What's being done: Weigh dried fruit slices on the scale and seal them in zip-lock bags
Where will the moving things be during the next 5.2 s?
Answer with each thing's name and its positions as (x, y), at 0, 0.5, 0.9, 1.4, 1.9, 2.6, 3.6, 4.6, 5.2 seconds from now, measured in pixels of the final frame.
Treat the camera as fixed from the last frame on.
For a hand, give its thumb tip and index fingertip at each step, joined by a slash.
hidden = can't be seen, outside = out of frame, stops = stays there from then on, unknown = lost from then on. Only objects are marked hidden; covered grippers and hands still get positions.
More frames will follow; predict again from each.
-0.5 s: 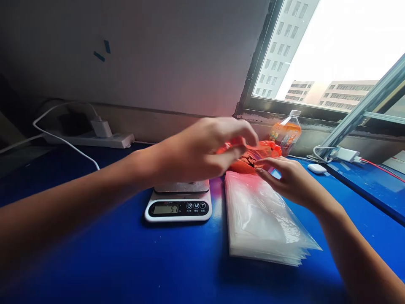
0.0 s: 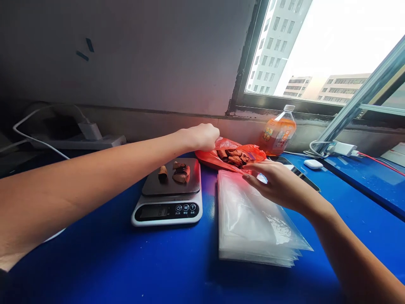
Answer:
red plastic bag: (236, 154) (241, 154) (234, 154) (236, 154) (234, 153) (247, 152) (242, 153) (238, 153) (234, 155)
folded dried fruit slice: hidden hidden hidden hidden hidden hidden hidden (240, 149) (205, 146)
right hand: (244, 176)/(244, 178) (247, 174)/(248, 180) (247, 174)/(247, 179) (250, 173)/(249, 178) (252, 172)/(251, 176) (254, 173)/(252, 174) (253, 176)/(246, 162) (251, 174)/(245, 163) (252, 176)/(250, 172)

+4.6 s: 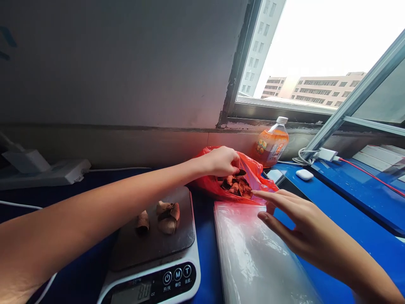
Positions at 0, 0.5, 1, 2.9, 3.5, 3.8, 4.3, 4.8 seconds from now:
folded dried fruit slice: (239, 171) (202, 186) (132, 252) (121, 261) (143, 246) stops
clear zip-lock bag: (259, 258) (259, 258) (259, 258) (259, 258) (259, 258) (259, 258) (259, 258) (270, 258)
left hand: (235, 171)/(235, 175) (192, 188)/(194, 185) (107, 259)/(125, 250) (109, 289)/(129, 256) (30, 258)/(52, 236) (53, 277)/(82, 265) outside/(71, 303) outside
right hand: (261, 216)/(249, 197) (262, 220)/(256, 209) (259, 218)/(265, 221) (259, 224)/(264, 215) (269, 221)/(262, 204) (259, 228)/(248, 211) (248, 228)/(236, 210) (252, 213)/(248, 205)

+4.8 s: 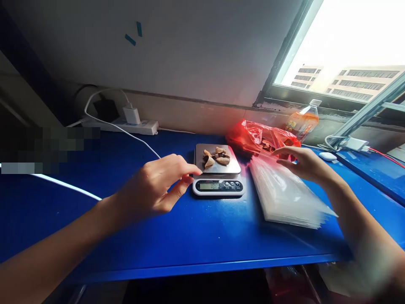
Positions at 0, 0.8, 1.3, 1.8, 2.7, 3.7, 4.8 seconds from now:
folded dried fruit slice: (209, 162) (209, 162) (209, 162) (209, 162) (209, 162) (207, 161) (200, 183)
clear zip-lock bag: (288, 186) (169, 227) (187, 200) (182, 206) (165, 189) (149, 180) (140, 171)
left hand: (186, 178)/(200, 179) (181, 195)/(187, 196) (185, 189)/(189, 200) unknown
right hand: (278, 160)/(274, 158) (194, 197)/(191, 189) (189, 198)/(196, 193) (199, 211)/(200, 210) (177, 233)/(190, 167) (204, 168)/(198, 163) (199, 187)/(200, 186)

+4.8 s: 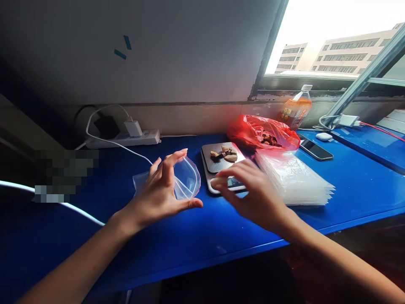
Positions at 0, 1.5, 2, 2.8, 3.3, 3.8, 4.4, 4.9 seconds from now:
bunch of dried fruit slices: (229, 155) (178, 168) (174, 176) (180, 169) (193, 164) (181, 185) (165, 200) (178, 216)
clear zip-lock bag: (170, 182) (160, 188) (162, 176) (174, 179) (177, 180) (168, 182) (154, 194) (168, 215)
left hand: (202, 206)/(186, 152) (194, 194)/(171, 144) (192, 187)/(167, 147) (165, 146)/(165, 145) (162, 150)/(169, 153) (163, 153)/(164, 157) (161, 152)/(161, 153) (186, 171)/(185, 173)
right hand: (220, 186)/(221, 185) (170, 186)/(165, 165) (178, 166)/(184, 177) (196, 161)/(190, 161) (209, 143)/(206, 144) (209, 163)/(202, 146) (200, 181)/(188, 165) (192, 178)/(186, 162)

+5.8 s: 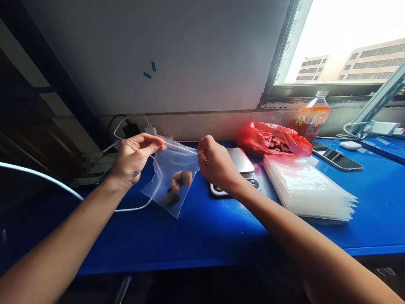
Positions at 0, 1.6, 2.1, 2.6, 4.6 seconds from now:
bunch of dried fruit slices: (182, 179) (165, 158) stops
clear zip-lock bag: (172, 175) (155, 160) stops
dark wrinkled dried fruit slice: hidden hidden hidden (273, 122) (207, 154)
left hand: (165, 141)/(163, 141) (198, 193)/(205, 175) (195, 188)/(200, 175) (195, 191)/(201, 179) (195, 196)/(201, 191)
right hand: (203, 156)/(199, 153) (288, 130)/(284, 134) unknown

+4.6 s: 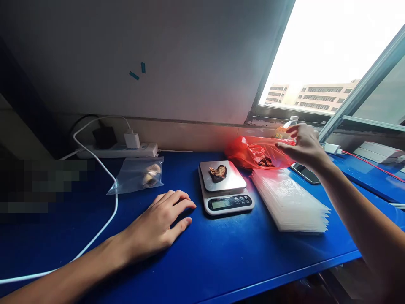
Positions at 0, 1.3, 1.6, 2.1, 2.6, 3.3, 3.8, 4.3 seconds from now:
dark cupped dried fruit slice: hidden hidden hidden (248, 166) (226, 175) (224, 172) stops
left hand: (190, 219)/(196, 213) (185, 222)/(196, 215) (185, 223)/(196, 215) (185, 227)/(196, 218) (185, 226)/(197, 218) (185, 225)/(196, 217) (185, 224)/(196, 215) (183, 211)/(189, 198)

